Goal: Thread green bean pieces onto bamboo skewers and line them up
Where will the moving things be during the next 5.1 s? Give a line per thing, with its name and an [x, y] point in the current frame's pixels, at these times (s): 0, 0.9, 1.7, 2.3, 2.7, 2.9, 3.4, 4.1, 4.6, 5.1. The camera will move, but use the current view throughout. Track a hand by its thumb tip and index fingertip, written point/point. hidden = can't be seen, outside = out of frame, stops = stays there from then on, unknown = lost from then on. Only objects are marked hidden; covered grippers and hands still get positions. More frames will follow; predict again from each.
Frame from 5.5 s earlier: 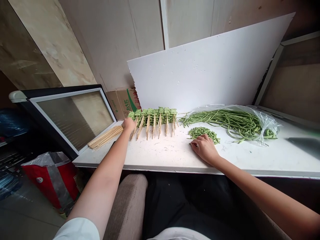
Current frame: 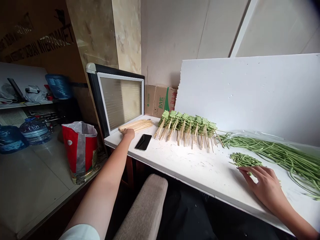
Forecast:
bamboo skewer: hidden [138, 110] [220, 135] [236, 155] [244, 158] [256, 161] [259, 163] [255, 162] [257, 162] [254, 162]
right hand: [242, 172]/[239, 169] [254, 168]/[247, 163] outside/[316, 153] outside outside outside outside outside outside outside

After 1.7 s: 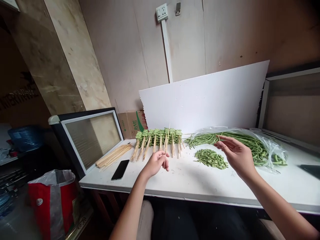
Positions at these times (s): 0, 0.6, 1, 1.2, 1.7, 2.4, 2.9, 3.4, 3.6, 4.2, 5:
bamboo skewer: [167, 143] [179, 156] [182, 156] [188, 156] [190, 156] [190, 156] [190, 156] [189, 156] [188, 155] [186, 155] [185, 153]
short green bean piece: [218, 138] [226, 137] [228, 134] [227, 135] [220, 140] [219, 142] [219, 144] [217, 147] stops
left hand: [167, 155]/[169, 157] [173, 163]/[176, 167] [175, 161]/[180, 164] [176, 163]/[181, 166] [177, 165]/[181, 166] [177, 164]/[177, 163] [175, 163]/[177, 163] [174, 162]/[175, 162] [172, 161]/[172, 161] [164, 159]/[170, 162] [167, 159]/[168, 160]
right hand: [217, 142]/[217, 138] [226, 138]/[224, 136] [229, 137]/[226, 136] [228, 139]/[226, 137] [222, 141]/[219, 140] [221, 143]/[219, 141] [222, 145]/[220, 143] [219, 148]/[216, 146] [218, 147]/[215, 146] [216, 148]/[214, 149] [215, 148]/[213, 145]

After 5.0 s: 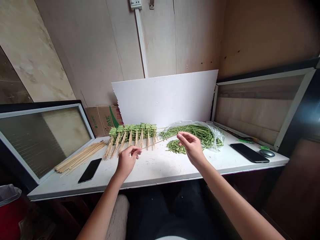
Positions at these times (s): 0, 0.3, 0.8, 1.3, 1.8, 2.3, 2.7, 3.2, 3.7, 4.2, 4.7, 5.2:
bamboo skewer: [156, 143] [157, 145] [160, 146] [159, 145] [158, 144] [159, 146] [159, 147] [160, 147] [162, 150] [162, 149] [160, 147] [160, 146]
short green bean piece: [178, 135] [176, 136] [169, 140] [169, 139] [169, 139] [168, 141] [165, 143] [163, 144] [164, 149] [163, 148] [162, 146] [166, 142]
left hand: [140, 150]/[141, 151] [138, 152]/[142, 154] [143, 156]/[147, 160] [147, 152]/[146, 154] [146, 151]/[145, 154] [146, 153]/[147, 157] stops
right hand: [178, 136]/[178, 134] [176, 138]/[176, 136] [170, 143]/[170, 143] [170, 142]/[170, 140] [169, 142]/[169, 140] [168, 144]/[168, 143] [166, 147]/[165, 145] [164, 148]/[163, 147] [163, 150]/[163, 143] [163, 151]/[162, 145] [163, 148]/[163, 148] [168, 144]/[168, 143]

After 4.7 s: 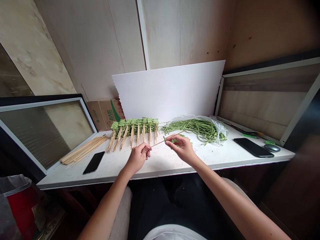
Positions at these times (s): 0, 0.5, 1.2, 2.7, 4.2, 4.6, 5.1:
short green bean piece: [165, 139] [169, 136] [184, 126] [182, 126] [183, 127] stops
left hand: [150, 146]/[151, 151] [150, 146]/[151, 152] [148, 146]/[149, 152] [144, 146]/[147, 149] [145, 145]/[147, 148] [142, 147]/[146, 149] [141, 144]/[143, 146]
right hand: [166, 142]/[166, 142] [171, 138]/[170, 136] [185, 127]/[184, 126] [183, 127]/[180, 127] [184, 128]/[181, 128] [182, 130]/[181, 130] [181, 130]/[181, 130]

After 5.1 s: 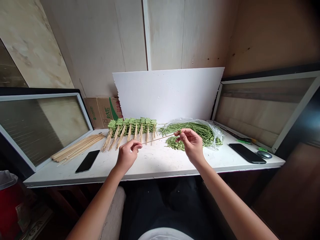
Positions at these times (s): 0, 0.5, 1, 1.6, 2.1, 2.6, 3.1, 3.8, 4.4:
bamboo skewer: [157, 139] [155, 138] [155, 139] [155, 139] [155, 140] [156, 143] [157, 141] [157, 143] [160, 146]
short green bean piece: [181, 131] [182, 130] [181, 130] [180, 130] [177, 133] [177, 133] [176, 134] [172, 137] [164, 141]
left hand: [139, 144]/[140, 146] [137, 144]/[140, 146] [138, 144]/[141, 146] [137, 144]/[139, 146] [135, 145]/[139, 147] [137, 147]/[140, 149] [142, 146]/[142, 148] [141, 147]/[144, 152] [149, 152]/[147, 160]
right hand: [180, 133]/[179, 132] [183, 129]/[179, 131] [182, 130]/[180, 131] [180, 131]/[179, 131] [178, 134]/[177, 134] [176, 135]/[176, 136] [176, 137]/[176, 136] [173, 139]/[173, 138] [165, 145]/[165, 145]

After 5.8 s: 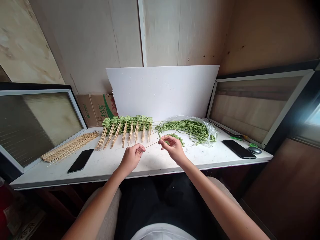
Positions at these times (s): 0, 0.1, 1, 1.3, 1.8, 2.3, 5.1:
bamboo skewer: [154, 143] [154, 143] [148, 138] [149, 139] [149, 142] [143, 148] [137, 154]
short green bean piece: [160, 138] [160, 138] [153, 134] [154, 134] [153, 138] [149, 145] [143, 151]
left hand: [143, 147]/[145, 152] [144, 148]/[145, 153] [142, 144]/[141, 151] [143, 145]/[142, 152] [143, 149]/[141, 154] [135, 152]/[135, 154] [126, 158]/[129, 159]
right hand: [160, 141]/[160, 142] [159, 142]/[159, 142] [173, 131]/[164, 136] [174, 131]/[165, 136] [173, 135]/[171, 139] [181, 132]/[179, 132] [191, 117]/[192, 119]

